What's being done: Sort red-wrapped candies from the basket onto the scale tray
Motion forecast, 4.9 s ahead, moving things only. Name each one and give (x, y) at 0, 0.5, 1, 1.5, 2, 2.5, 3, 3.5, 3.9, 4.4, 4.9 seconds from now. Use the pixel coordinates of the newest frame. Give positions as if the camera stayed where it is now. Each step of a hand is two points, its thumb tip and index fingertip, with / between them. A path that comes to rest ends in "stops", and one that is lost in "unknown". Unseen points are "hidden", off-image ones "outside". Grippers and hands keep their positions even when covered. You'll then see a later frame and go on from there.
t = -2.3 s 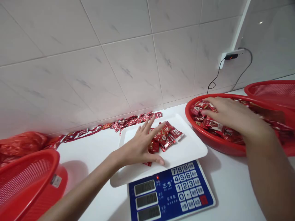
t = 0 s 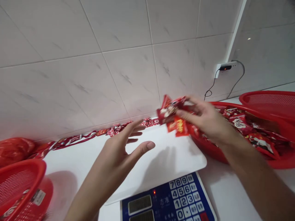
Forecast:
bunch of red candies: (175, 115) (163, 135) (168, 141) (177, 129) (178, 131) (177, 131) (176, 133) (171, 147) (175, 135) (179, 135) (178, 147)
small red candy with yellow lettering: hidden hidden (157, 161) (157, 161) (146, 140) (149, 138) (153, 145) (153, 143) stops
small red candy with yellow lettering: (181, 127) (159, 147) (159, 153) stops
maroon candy with cream label: (168, 112) (150, 130) (152, 131) (169, 111) (167, 114) (167, 114) (164, 117) (155, 132) (144, 131) (147, 143) (144, 161)
red candy with black character: hidden hidden hidden hidden hidden hidden hidden hidden (159, 125) (160, 123) (152, 137)
left hand: (155, 137)/(148, 121) (148, 135)/(141, 139) (150, 133)/(145, 137) (163, 162)/(163, 156) (146, 138)/(148, 142) (145, 136)/(147, 137) (151, 153)/(157, 155) (156, 135)/(151, 138) (143, 133)/(139, 134) (138, 140)/(142, 141) (148, 141)/(157, 129)
right hand: (173, 108)/(174, 101) (152, 133)/(155, 124) (156, 122)/(153, 127) (167, 114)/(167, 109) (167, 115)/(165, 111) (166, 115)/(165, 112) (164, 117)/(161, 115) (150, 140)/(151, 134) (159, 132)/(162, 126) (164, 127)/(164, 121) (157, 141)/(155, 130)

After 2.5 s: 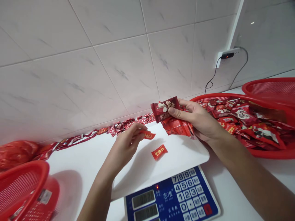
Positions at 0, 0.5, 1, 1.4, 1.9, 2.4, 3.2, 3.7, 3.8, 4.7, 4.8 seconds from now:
bunch of red candies: (177, 126) (176, 129) (171, 143) (176, 131) (179, 130) (178, 142) (178, 140) (185, 128) (184, 129) (181, 142) (179, 142)
small red candy with yellow lettering: (148, 135) (153, 141) (153, 140) stops
maroon candy with cream label: (165, 109) (162, 112) (154, 128) (143, 128) (147, 140) (144, 158) stops
red candy with black character: hidden hidden hidden (158, 121) (157, 119) (149, 135) (150, 135) (145, 134) (158, 147) stops
small orange-red candy: hidden hidden hidden hidden hidden hidden (169, 127) (176, 116) (175, 116) (152, 133) (154, 136)
left hand: (144, 133)/(147, 133) (152, 149)/(158, 151) (155, 131)/(150, 135) (142, 131)/(137, 131) (138, 137)/(141, 138) (147, 138)/(155, 125) (153, 135)/(151, 139) (144, 135)/(143, 133) (146, 138)/(147, 137) (153, 137)/(153, 146) (155, 139)/(153, 150)
right hand: (165, 110)/(163, 107) (162, 112)/(160, 110) (149, 137)/(150, 130) (158, 128)/(161, 121) (163, 122)/(163, 116) (156, 137)/(153, 126) (156, 134)/(162, 132) (165, 117)/(164, 110) (166, 120)/(167, 107) (155, 133)/(155, 131) (152, 135)/(157, 134)

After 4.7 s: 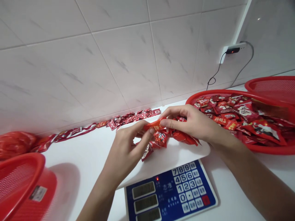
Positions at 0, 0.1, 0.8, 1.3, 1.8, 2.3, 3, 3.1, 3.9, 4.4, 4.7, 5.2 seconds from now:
large red candy packet: (183, 136) (181, 136) (174, 129) (160, 126) (150, 117) (158, 128) (150, 120) (148, 128) hidden hidden hidden (145, 134)
pinkish-red candy: hidden hidden (195, 135) (187, 134) (188, 128) (189, 130) (189, 126) (189, 124) (159, 133) (160, 124) (152, 120) (141, 120)
left hand: (155, 129)/(154, 139) (157, 132)/(155, 142) (164, 133)/(164, 119) (162, 128)/(159, 121) (143, 123)/(142, 122) (140, 126)/(149, 130) (134, 122)/(140, 124) (137, 127)/(143, 127) (162, 134)/(157, 143) (157, 131)/(152, 143) (148, 129)/(144, 138) (140, 126)/(134, 134)
right hand: (157, 126)/(157, 124) (154, 127)/(159, 127) (160, 116)/(159, 107) (156, 123)/(155, 112) (160, 116)/(159, 116) (161, 122)/(162, 113) (162, 111)/(161, 105) (164, 107)/(163, 103) (160, 108)/(150, 120) (149, 135)/(148, 119) (151, 120)/(147, 110) (158, 145)/(155, 139)

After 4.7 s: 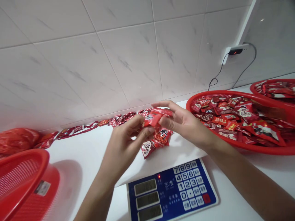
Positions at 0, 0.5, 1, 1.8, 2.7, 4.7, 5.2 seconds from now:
maroon candy with cream label: (147, 149) (147, 149) (147, 149) hidden (95, 156) hidden hidden
red candy with black character: (163, 136) (164, 137) (188, 109) hidden hidden hidden hidden
large red candy packet: hidden (148, 132) (148, 132) (148, 132) (104, 123) hidden hidden
pinkish-red candy: (156, 117) (145, 118) (161, 140) (161, 140) hidden hidden hidden
bunch of dark red candies: hidden hidden hidden hidden hidden (203, 115) (232, 81)
left hand: (151, 127)/(147, 136) (143, 124)/(137, 132) (143, 124)/(140, 125) (173, 155)/(167, 124) (125, 122)/(124, 115) (83, 161)/(79, 160) (104, 147)/(101, 144)
right hand: (155, 118)/(151, 108) (160, 144)/(157, 138) (183, 109)/(184, 108) (213, 101)/(214, 94) (198, 109)/(196, 109) (205, 117)/(197, 114) (216, 91)/(215, 86)

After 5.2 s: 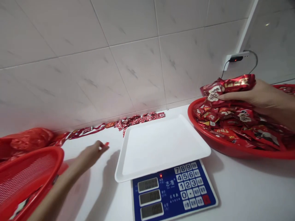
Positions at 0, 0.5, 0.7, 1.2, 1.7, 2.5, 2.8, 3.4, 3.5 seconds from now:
bunch of dark red candies: (228, 88) (173, 117) (170, 123) (180, 119) (179, 120) (184, 118) stops
maroon candy with cream label: (212, 91) (165, 120) (160, 124) (145, 132) (148, 129) (153, 131) stops
maroon candy with white picture: hidden hidden hidden (133, 144) (133, 144) (124, 146) (131, 154) (139, 135) (143, 135)
red and gold candy: (240, 82) (181, 111) (175, 116) (185, 114) (183, 115) (190, 112) stops
right hand: (213, 96)/(213, 92) (167, 127)/(171, 118) (163, 132)/(164, 124) (168, 125)/(173, 121) (168, 125)/(173, 120) (175, 123)/(179, 118) stops

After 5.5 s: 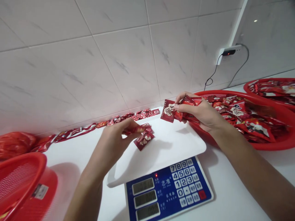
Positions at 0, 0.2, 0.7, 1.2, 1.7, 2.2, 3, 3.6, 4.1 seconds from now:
bunch of dark red candies: (184, 110) (185, 110) (174, 124) (180, 114) (180, 114) (180, 114) (171, 127) (172, 126) (176, 125)
red and gold candy: (134, 130) (151, 142) (161, 144) stops
maroon candy with cream label: (168, 110) (169, 112) (151, 124) (146, 122) (145, 127) (150, 126) hidden hidden hidden
dark red candy with white lettering: hidden hidden hidden hidden hidden hidden (169, 139) (156, 152) (156, 152)
bright red candy: hidden hidden (164, 132) (173, 114) (173, 114) (172, 115) (155, 128) stops
left hand: (140, 130)/(138, 134) (143, 137)/(148, 139) (156, 132)/(150, 134) (144, 129)/(142, 132) (137, 126)/(136, 132) (140, 126)/(143, 131) (156, 131)/(157, 130) (152, 130)/(153, 134) (155, 132)/(153, 142)
right hand: (171, 108)/(178, 105) (171, 109)/(177, 106) (156, 127)/(162, 119) (167, 106)/(173, 103) (168, 104)/(174, 104) (166, 107)/(172, 106) (154, 131)/(156, 123) (151, 132)/(155, 133) (154, 132)/(159, 134)

